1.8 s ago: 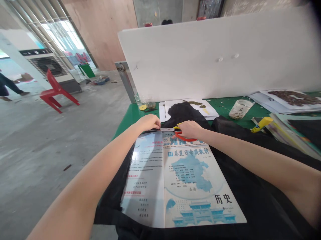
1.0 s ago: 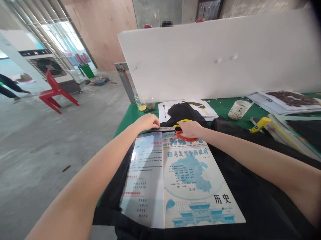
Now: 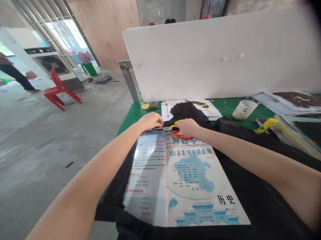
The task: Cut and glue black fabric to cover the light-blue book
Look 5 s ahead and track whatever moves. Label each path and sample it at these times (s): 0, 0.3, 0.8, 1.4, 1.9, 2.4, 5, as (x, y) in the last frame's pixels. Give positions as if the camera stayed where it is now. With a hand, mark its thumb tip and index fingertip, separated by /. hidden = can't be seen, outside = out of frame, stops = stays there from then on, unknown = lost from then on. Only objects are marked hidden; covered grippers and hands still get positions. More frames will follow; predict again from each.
light-blue history book: (179, 178) (179, 178) (179, 178) (179, 178) (177, 176) (177, 177) (167, 179)
red and yellow handled scissors: (175, 130) (176, 129) (182, 129) (202, 130) (211, 129) (212, 135) (212, 135)
large black fabric: (249, 183) (248, 183) (250, 184) (254, 190) (262, 197) (262, 197) hidden
small black fabric scrap: hidden (157, 127) (145, 110) (147, 125) stops
left hand: (162, 126)/(162, 127) (160, 125)/(161, 126) (149, 111)/(150, 111) (149, 136)/(156, 133) (160, 144)/(159, 135) (161, 145)/(157, 136) unknown
right hand: (172, 135)/(179, 130) (174, 135)/(181, 129) (179, 134)/(184, 126) (198, 135)/(207, 130) (213, 133)/(218, 132) (212, 159)/(208, 150) (148, 139)/(149, 134)

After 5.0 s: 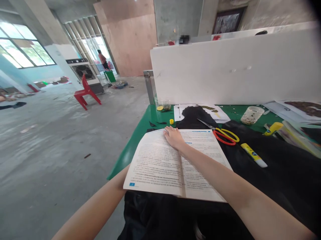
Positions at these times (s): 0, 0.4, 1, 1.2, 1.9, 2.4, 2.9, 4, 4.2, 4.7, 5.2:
large black fabric: hidden (246, 174) (246, 166) (245, 166) (244, 166) (245, 169) (246, 166) (253, 174) stops
right hand: (164, 131)/(165, 128) (163, 136)/(165, 130) (164, 129)/(165, 127) (164, 130)/(164, 127) (162, 130)/(162, 131) (162, 131)/(162, 130) (168, 130)/(166, 131) (266, 196)/(258, 190) (272, 195)/(263, 188) (242, 194)/(233, 187) (240, 192)/(232, 190)

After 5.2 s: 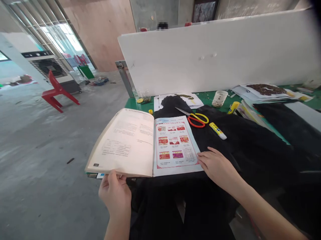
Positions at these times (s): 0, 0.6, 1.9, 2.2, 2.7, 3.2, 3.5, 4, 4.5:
light-blue history book: (153, 145) (155, 147) (152, 151) (152, 150) (149, 149) (145, 152) (143, 149) (152, 142) (157, 141)
large black fabric: (220, 145) (220, 145) (220, 145) (220, 145) (220, 145) (220, 145) (220, 145) (226, 150) (232, 156)
left hand: (118, 168)/(117, 167) (132, 176)/(131, 163) (104, 182)/(110, 171) (101, 181)/(108, 170) (98, 175)/(104, 169) (100, 158)/(104, 156) (112, 131)/(117, 123) (143, 123)/(143, 115) (145, 124)/(150, 121)
right hand: (201, 159)/(196, 160) (200, 160)/(197, 158) (126, 181)/(131, 167) (121, 180)/(124, 168) (116, 181)/(124, 165) (114, 166)/(123, 163) (134, 156)/(138, 149) (153, 153)/(153, 153) (162, 153)/(166, 150)

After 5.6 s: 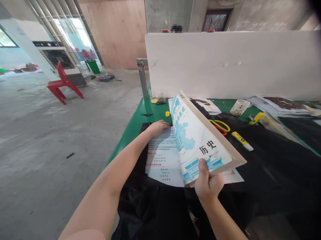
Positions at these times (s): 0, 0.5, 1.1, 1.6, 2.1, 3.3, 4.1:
light-blue history book: (192, 147) (188, 149) (189, 149) (185, 151) (186, 154) stops
large black fabric: (251, 168) (246, 163) (245, 162) (246, 163) (248, 165) (250, 166) (247, 165)
left hand: (166, 129)/(172, 128) (169, 133)/(173, 128) (157, 134)/(162, 128) (146, 131)/(149, 125) (167, 208)/(179, 192) (153, 197)/(158, 188) (165, 196)/(172, 186)
right hand: (200, 162)/(200, 156) (180, 161)/(177, 163) (179, 155)/(173, 148) (171, 157)/(166, 157) (175, 155)/(172, 148) (167, 158)/(163, 160) (163, 159)/(162, 163)

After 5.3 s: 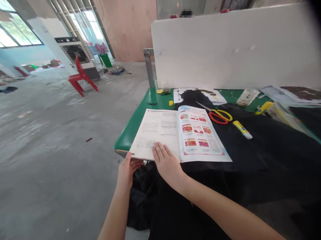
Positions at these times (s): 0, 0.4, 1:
light-blue history book: (178, 135) (177, 136) (203, 129)
left hand: (132, 153)/(138, 155) (134, 155)/(135, 157) (204, 157)/(229, 149)
right hand: (157, 161)/(153, 148) (160, 174)/(157, 152) (297, 138)/(298, 135)

